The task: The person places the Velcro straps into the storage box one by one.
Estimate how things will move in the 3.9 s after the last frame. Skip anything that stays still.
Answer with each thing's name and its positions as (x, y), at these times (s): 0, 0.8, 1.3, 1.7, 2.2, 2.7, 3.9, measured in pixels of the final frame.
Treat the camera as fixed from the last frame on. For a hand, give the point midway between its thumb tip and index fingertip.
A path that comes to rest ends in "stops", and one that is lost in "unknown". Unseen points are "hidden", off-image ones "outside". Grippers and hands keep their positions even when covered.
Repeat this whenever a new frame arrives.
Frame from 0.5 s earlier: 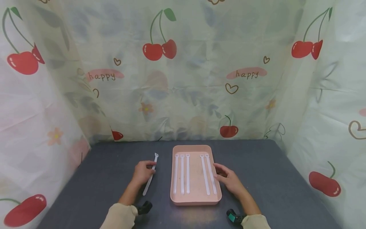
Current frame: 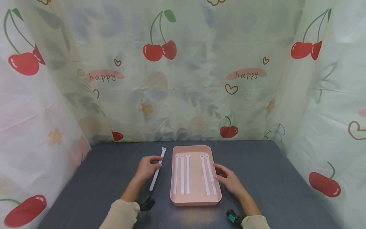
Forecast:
white Velcro strap: (158, 169) (176, 167) (185, 169) (191, 173) (195, 176) stops
left hand: (163, 160) (181, 157) (189, 159) (194, 163) (198, 169) stops

